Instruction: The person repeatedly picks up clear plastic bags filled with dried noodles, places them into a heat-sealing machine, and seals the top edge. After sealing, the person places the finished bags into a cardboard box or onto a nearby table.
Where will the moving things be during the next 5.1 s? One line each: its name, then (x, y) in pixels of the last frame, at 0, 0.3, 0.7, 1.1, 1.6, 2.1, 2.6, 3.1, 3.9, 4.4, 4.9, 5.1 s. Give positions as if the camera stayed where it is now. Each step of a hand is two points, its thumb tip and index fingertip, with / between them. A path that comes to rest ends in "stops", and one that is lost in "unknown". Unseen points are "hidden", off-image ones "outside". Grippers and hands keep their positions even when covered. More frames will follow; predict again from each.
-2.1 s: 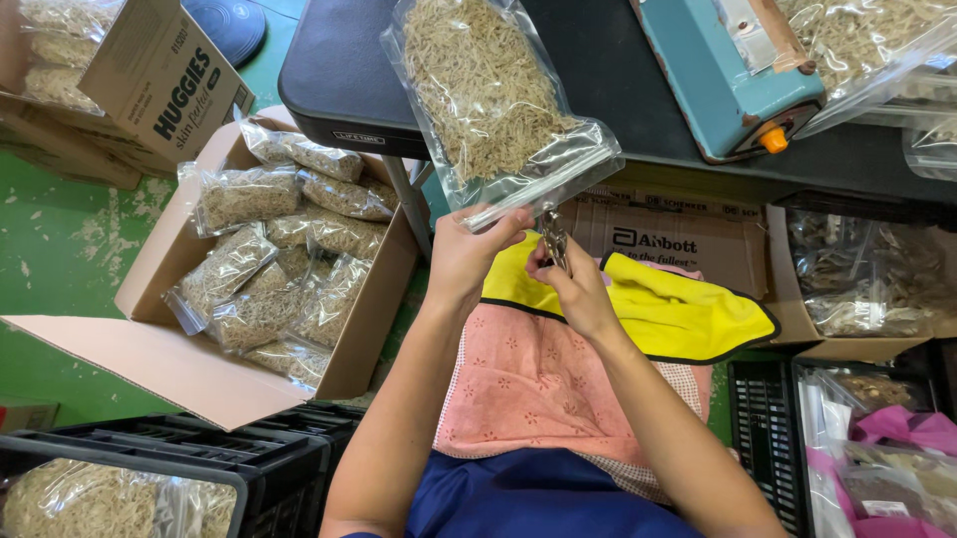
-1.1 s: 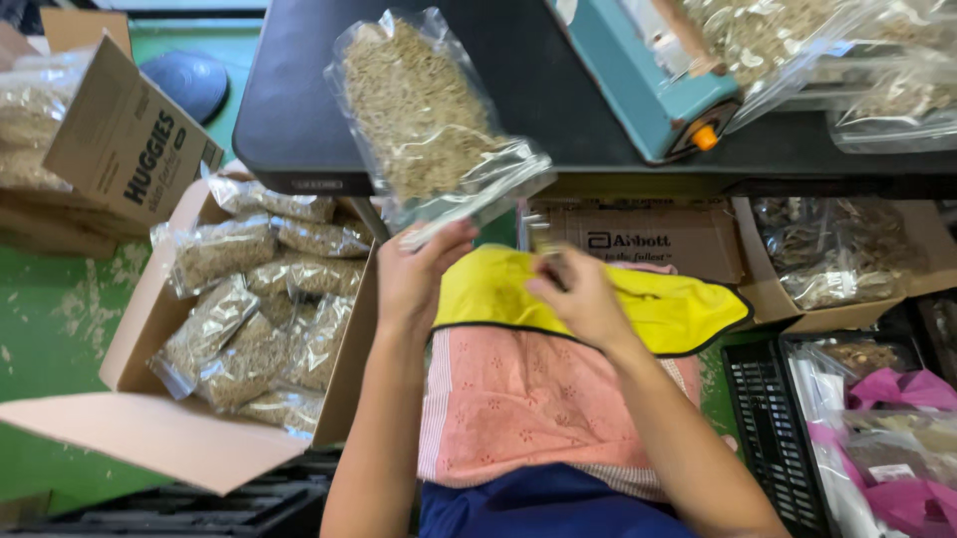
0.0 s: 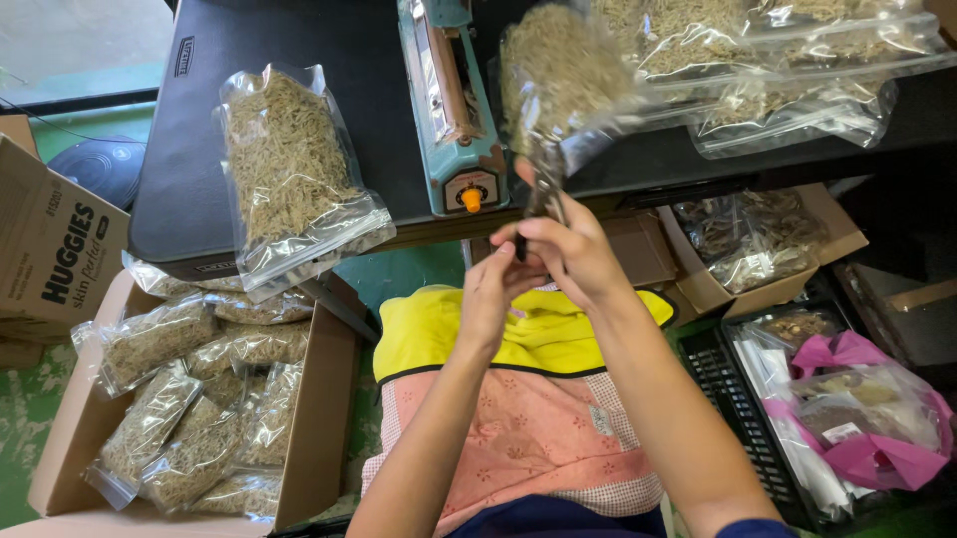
metal hole punch with black handles: (541, 194) (630, 245) (621, 262) (615, 263) (613, 251) (727, 195) (796, 160) (784, 164) (796, 149) (821, 202) (828, 200) (828, 193)
clear zip bag of dried noodles: (565, 82) (569, 125) (572, 126) (577, 123) (578, 123) (570, 128) stops
left hand: (512, 246)/(540, 252) (537, 240)/(578, 260) (593, 220)/(598, 214) (591, 228)/(591, 222) (592, 230)/(592, 224) (606, 230)/(618, 236) (780, 101)/(776, 118) (753, 129)/(760, 129) (759, 133)/(766, 132) (783, 158)/(786, 171) (773, 162)/(780, 162) (775, 161)/(783, 164)
right hand: (532, 227)/(522, 171) (600, 277)/(589, 255) (605, 288)/(607, 287) (594, 291)/(606, 284) (591, 278)/(608, 285) (701, 219)/(696, 223) (786, 167)/(768, 182) (769, 180)/(757, 196) (764, 173)/(759, 182) (812, 213)/(797, 234) (817, 204)/(807, 226) (817, 199)/(807, 221)

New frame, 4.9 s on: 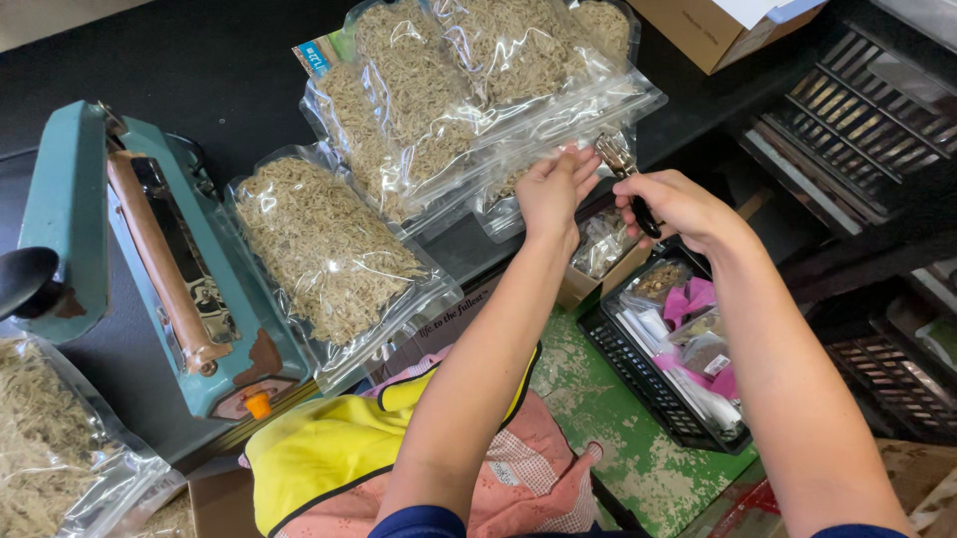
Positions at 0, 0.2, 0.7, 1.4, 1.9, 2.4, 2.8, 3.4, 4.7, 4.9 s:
metal hole punch with black handles: (627, 178) (624, 171) (617, 156) (590, 224) (574, 212) (585, 233) (523, 205) (505, 192) (495, 232) (495, 228)
left hand: (571, 152)/(579, 147) (572, 152)/(581, 149) (572, 148)/(583, 145) (535, 217)/(544, 206) (530, 220)/(539, 208) (515, 224)/(525, 217) (455, 200)/(469, 196) (446, 196)/(462, 180) (441, 240)/(434, 223) (420, 249)/(436, 223)
right hand: (619, 186)/(622, 206) (617, 180)/(620, 201) (601, 181)/(616, 201) (587, 240)/(596, 261) (570, 234)/(580, 250) (581, 237)/(592, 262) (521, 212)/(539, 236) (498, 201)/(521, 225) (491, 221)/(518, 254) (482, 212)/(513, 250)

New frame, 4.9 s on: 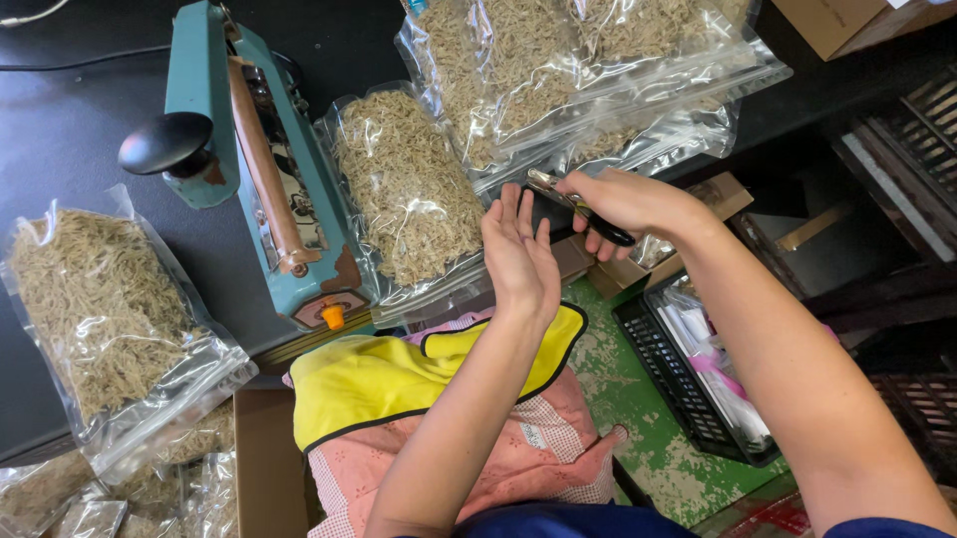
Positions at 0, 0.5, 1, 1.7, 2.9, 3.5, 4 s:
metal hole punch with black handles: (571, 202) (559, 191) (558, 187) (405, 111) hidden hidden hidden
clear zip bag of dried noodles: (111, 326) (111, 326) (111, 326) (111, 326) outside outside outside
clear zip bag of dried noodles: (410, 194) (410, 194) (410, 194) (461, 242) outside outside outside
left hand: (494, 207)/(508, 186) (492, 208)/(510, 186) (552, 227)/(531, 181) (480, 343)/(481, 318) outside outside outside
right hand: (565, 183)/(583, 228) (555, 182)/(579, 223) (568, 187)/(588, 229) (440, 144)/(430, 122) outside outside outside

